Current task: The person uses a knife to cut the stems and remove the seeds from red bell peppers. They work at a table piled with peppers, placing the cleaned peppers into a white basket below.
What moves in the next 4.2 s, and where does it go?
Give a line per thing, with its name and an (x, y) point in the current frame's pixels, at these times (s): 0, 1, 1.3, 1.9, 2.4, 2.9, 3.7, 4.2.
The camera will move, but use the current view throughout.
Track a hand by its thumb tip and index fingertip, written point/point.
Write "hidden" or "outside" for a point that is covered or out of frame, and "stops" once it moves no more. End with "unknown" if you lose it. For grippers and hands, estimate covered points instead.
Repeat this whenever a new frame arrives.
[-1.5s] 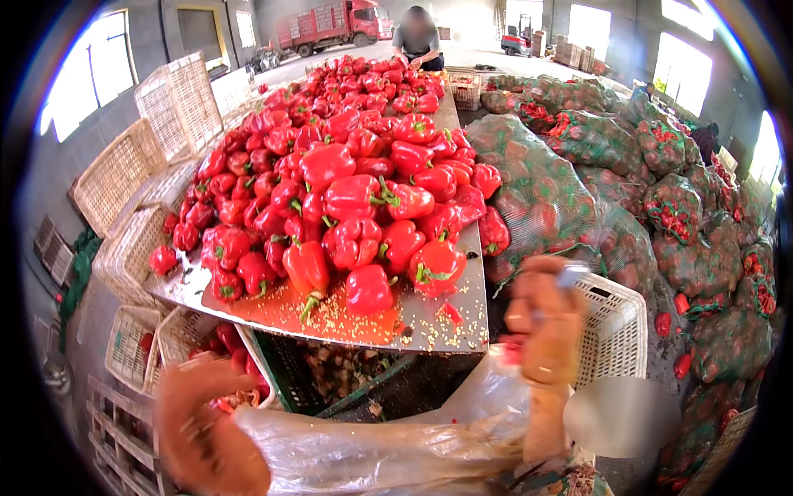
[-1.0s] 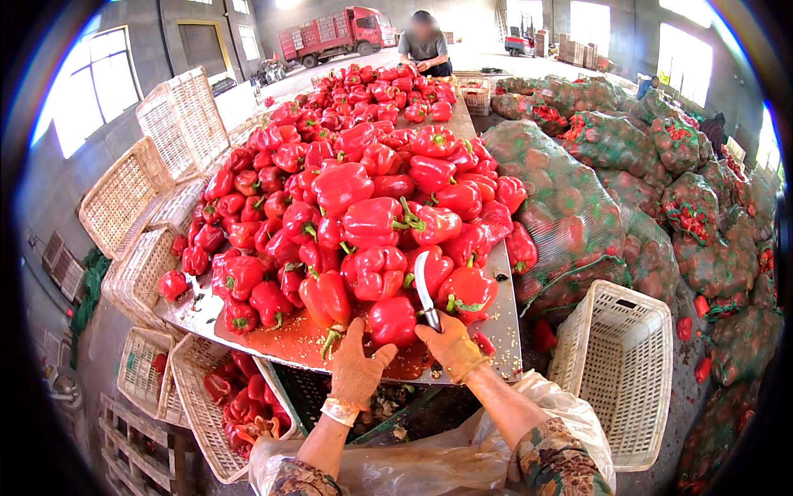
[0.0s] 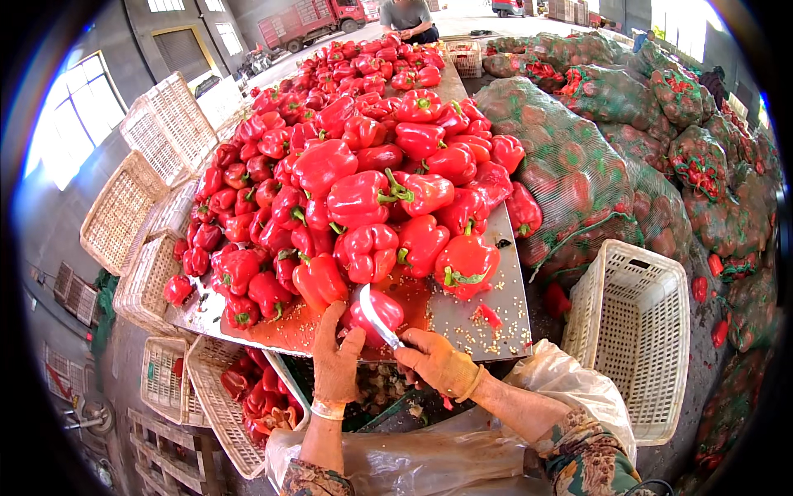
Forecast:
curved knife: (385, 332) (421, 305) (410, 316) (377, 318) (398, 338) (402, 350) (388, 321) (364, 318)
red bell pepper: (374, 319) (377, 305) (376, 324) (369, 340) (368, 341) (359, 343) (344, 342) (335, 339)
left hand: (361, 334)/(343, 309) (392, 314)/(351, 285) (382, 343)/(357, 301) (387, 359)/(357, 318) (384, 359)/(351, 319) (385, 358)/(345, 323) (373, 362)/(333, 323) (371, 356)/(333, 318)
right hand: (398, 351)/(398, 354) (434, 326)/(428, 295) (428, 338)/(416, 307) (402, 345)/(381, 315) (422, 370)/(401, 340) (430, 381)/(407, 350) (386, 346)/(393, 321) (364, 347)/(369, 318)

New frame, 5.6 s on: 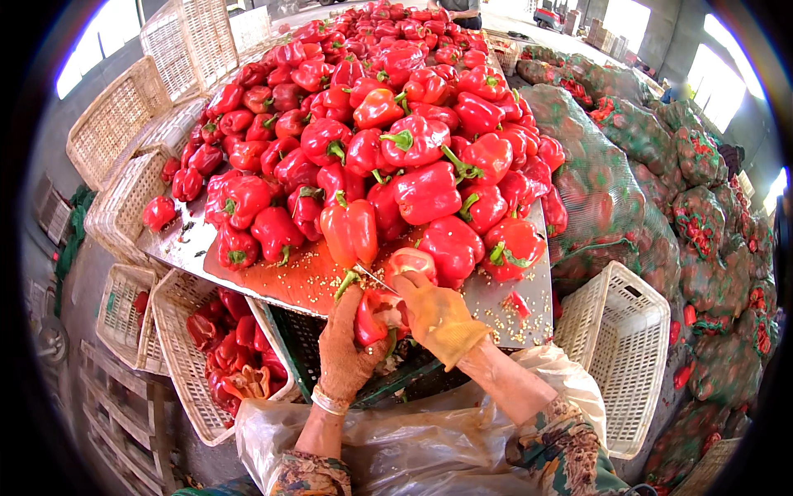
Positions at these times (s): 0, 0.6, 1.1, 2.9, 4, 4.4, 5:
curved knife: (382, 285) (395, 296) (359, 308) (393, 288) (384, 294) (364, 304) (399, 280)
red bell pepper: (375, 316) (368, 316) (356, 307) (372, 315) (358, 317) (358, 318) (366, 318)
left hand: (387, 337)/(357, 289) (378, 331)/(349, 290) (365, 309)/(346, 285) (387, 325)/(354, 287) (374, 318)/(352, 287) (377, 318)/(352, 294) (370, 313)/(355, 292)
right hand: (406, 306)/(398, 287) (398, 325)/(387, 301) (376, 329)/(367, 298) (384, 324)/(379, 306) (371, 331)/(370, 309) (379, 328)/(375, 294) (381, 316)/(377, 297)

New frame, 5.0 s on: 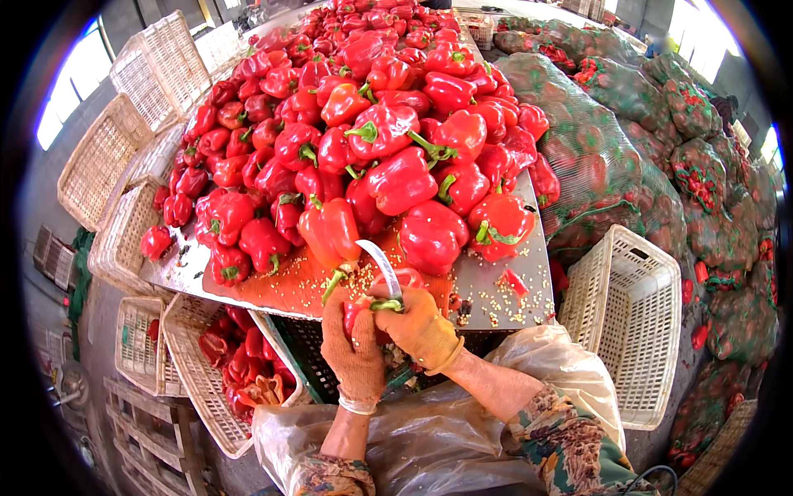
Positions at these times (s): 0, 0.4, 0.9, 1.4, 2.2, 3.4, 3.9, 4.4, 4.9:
curved knife: (388, 274) (370, 282) (412, 248) (433, 245) (431, 257) (415, 258) (386, 295) (310, 295) (380, 244)
red bell pepper: (358, 316) (352, 313) (355, 322) (335, 327) (328, 337) (322, 336) (310, 339) (200, 362) hidden
left hand: (361, 311)/(344, 292) (359, 313)/(343, 295) (327, 320)/(320, 302) (288, 325)/(287, 301) (286, 324)/(294, 307) (279, 316)/(293, 308) (274, 320)/(271, 312) (171, 362)/(169, 354) (247, 276)/(234, 259)
right hand: (373, 312)/(368, 293) (367, 308)/(365, 296) (388, 273)/(381, 266) (412, 281)/(419, 251) (405, 295)/(403, 287) (401, 285)/(394, 261) (361, 341)/(360, 321) (292, 324)/(291, 303) (366, 269)/(375, 271)

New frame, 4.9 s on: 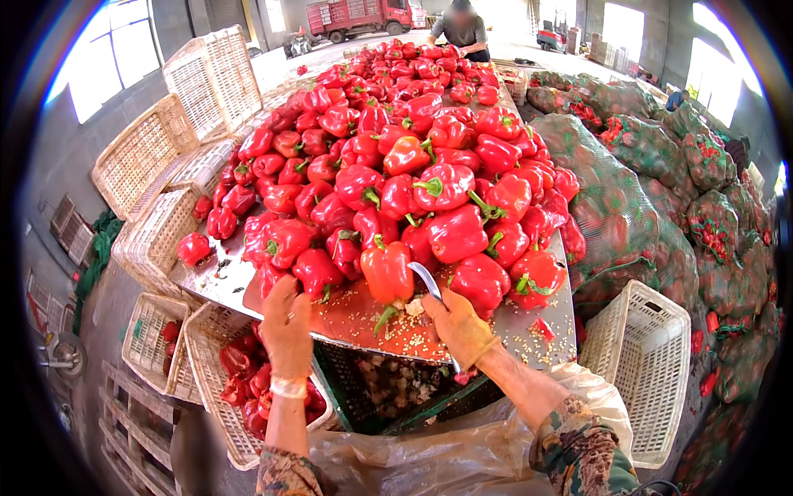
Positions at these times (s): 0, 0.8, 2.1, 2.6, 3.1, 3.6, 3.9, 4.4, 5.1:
curved knife: (431, 286) (407, 271) (386, 296) (401, 310) (445, 290) (437, 306) (450, 302) (433, 305) (441, 312)
orange-red bell pepper: (387, 272) (399, 273) (376, 284) (378, 280) (384, 298) (399, 339) (402, 334) (413, 335) (413, 340)
left hand: (300, 298)/(288, 280) (388, 262)/(378, 258) (351, 272)/(345, 270) (376, 275)/(350, 262) (376, 303)/(357, 285) (382, 346)/(371, 315) (374, 338)/(366, 300) (389, 340)/(385, 299) (363, 305)/(362, 298)
right hand: (417, 307)/(423, 310) (414, 303)/(416, 300) (407, 326)/(408, 319) (417, 342)/(416, 337) (421, 321)/(425, 298) (420, 350)/(410, 319) (428, 338)/(415, 317) (409, 345)/(412, 315) (414, 359)/(415, 311)

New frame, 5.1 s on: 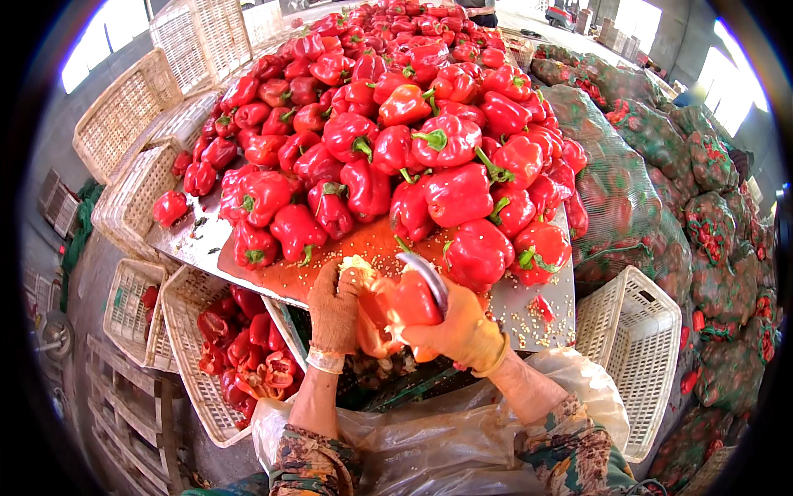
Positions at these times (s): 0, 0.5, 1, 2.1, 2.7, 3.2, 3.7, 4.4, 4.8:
curved knife: (434, 283) (424, 293) (483, 207) (434, 259) (450, 264) (450, 270) (459, 289) (452, 297) (450, 307)
orange-red bell pepper: (399, 310) (403, 318) (427, 229) (266, 370) stops
red bell pepper: (478, 254) (478, 254) hidden (409, 283) (427, 291) (430, 298) (425, 306) (430, 313) (431, 316)
left hand: (346, 270)/(344, 261) (378, 299)/(374, 266) (360, 297)/(347, 275) (404, 286)/(371, 246) (429, 310)/(403, 262) (432, 317)/(409, 273) (412, 320)/(404, 280) (409, 320)/(407, 284) (410, 321)/(413, 284)
right hand: (402, 335)/(403, 280) (407, 352)/(403, 306) (404, 287)/(402, 235) (430, 277)/(440, 280) (452, 282)/(458, 281) (457, 299)/(463, 290) (463, 309)/(466, 308) (454, 335)/(463, 328) (449, 341)/(460, 337)

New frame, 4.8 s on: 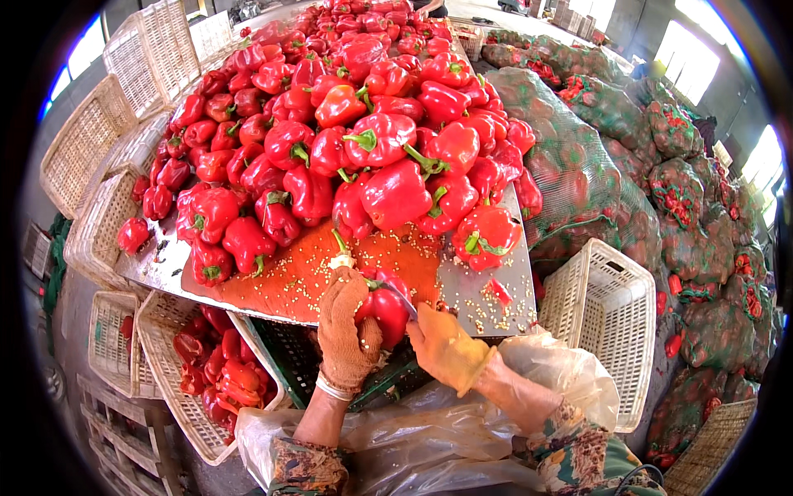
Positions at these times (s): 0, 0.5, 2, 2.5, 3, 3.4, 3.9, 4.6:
curved knife: (403, 300) (402, 341) hidden (375, 304) (336, 275) (365, 257) (405, 237) (321, 281)
red bell pepper: (382, 311) (372, 304) (299, 281) (293, 289) (342, 306) (330, 313) (316, 321) (335, 330)
left hand: (364, 318)/(360, 282) (351, 314)/(346, 278) (289, 278)/(266, 261) (288, 289)/(269, 272) (335, 316)/(327, 280) (318, 317)/(308, 292) (310, 314)/(303, 287) (340, 323)/(330, 295)
right hand: (406, 334)/(417, 329) (395, 353)/(399, 345) (337, 331)/(337, 324) (372, 318)/(375, 309) (345, 333)/(330, 266) (358, 301)/(355, 269) (381, 269)/(386, 235) (340, 316)/(334, 284)

